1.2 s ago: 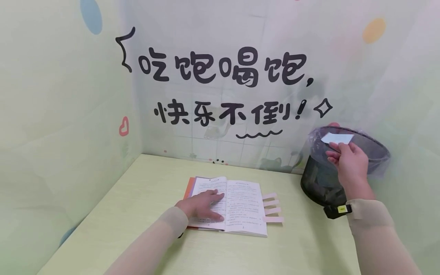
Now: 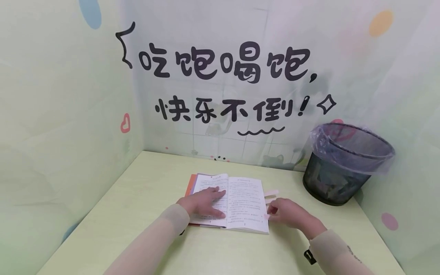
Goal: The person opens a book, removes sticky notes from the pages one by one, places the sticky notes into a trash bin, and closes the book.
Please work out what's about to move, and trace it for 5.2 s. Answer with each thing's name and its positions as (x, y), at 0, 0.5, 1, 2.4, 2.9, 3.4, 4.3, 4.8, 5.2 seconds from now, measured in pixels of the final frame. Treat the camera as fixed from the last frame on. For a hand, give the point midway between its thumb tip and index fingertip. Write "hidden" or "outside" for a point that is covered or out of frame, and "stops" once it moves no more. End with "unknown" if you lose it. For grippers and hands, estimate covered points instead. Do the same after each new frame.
pink sticky tab: (271, 218) (272, 217) (303, 168) hidden hidden hidden hidden hidden hidden
right hand: (262, 217) (269, 217) (297, 169) (283, 166) (255, 204) (254, 205) (254, 203) (253, 196) (248, 183)

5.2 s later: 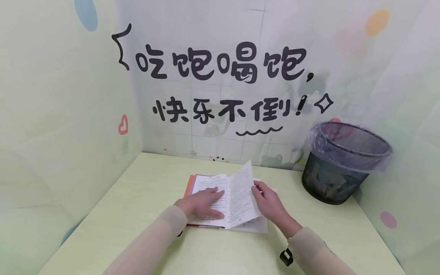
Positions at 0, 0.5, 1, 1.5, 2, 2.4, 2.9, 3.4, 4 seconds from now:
left hand: (219, 203) (217, 202) (201, 196) (190, 187) (211, 193) (221, 200) stops
right hand: (246, 184) (241, 188) (223, 198) (215, 208) (213, 209) (214, 209) (240, 200) (252, 205) (245, 192)

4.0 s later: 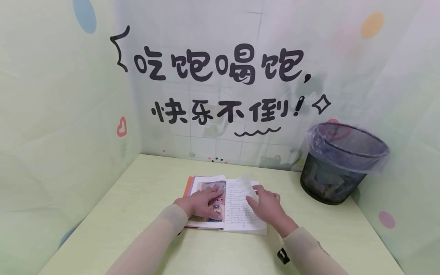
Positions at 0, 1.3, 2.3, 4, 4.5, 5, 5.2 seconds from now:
left hand: (219, 203) (197, 194) (216, 202) (216, 202) (216, 201) (198, 195) (186, 193)
right hand: (244, 192) (213, 213) (213, 215) (239, 188) (220, 202) (211, 211) (210, 212)

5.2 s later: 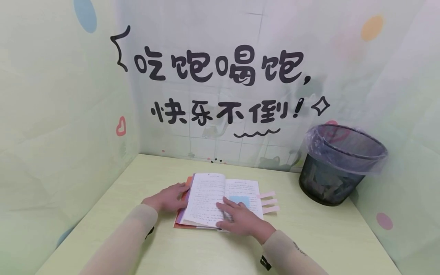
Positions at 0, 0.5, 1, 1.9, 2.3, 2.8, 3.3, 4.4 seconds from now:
blue square sticky note: (240, 202) (240, 202) (240, 202) (237, 204) (238, 207) (266, 174) (318, 135) hidden
left hand: (185, 194) (207, 194) (218, 203) unknown
right hand: (210, 213) (210, 214) (213, 211) (238, 199) (239, 204) (269, 173) (323, 137) (314, 148)

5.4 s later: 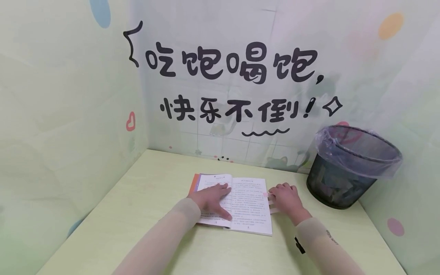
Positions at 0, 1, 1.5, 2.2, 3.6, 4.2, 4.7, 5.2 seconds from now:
pink sticky tab: (271, 194) (281, 184) (312, 147) hidden hidden hidden hidden hidden
right hand: (265, 195) (277, 185) (312, 148) (344, 143) (256, 201) (257, 199) (255, 198) (251, 181)

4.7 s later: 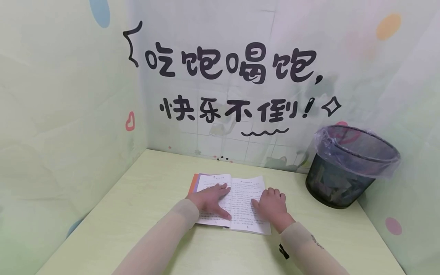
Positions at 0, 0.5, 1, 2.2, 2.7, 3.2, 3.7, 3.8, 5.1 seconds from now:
right hand: (254, 198) (250, 181) (244, 184) (215, 202) (213, 205) (213, 206) (216, 206) (221, 203) (247, 181)

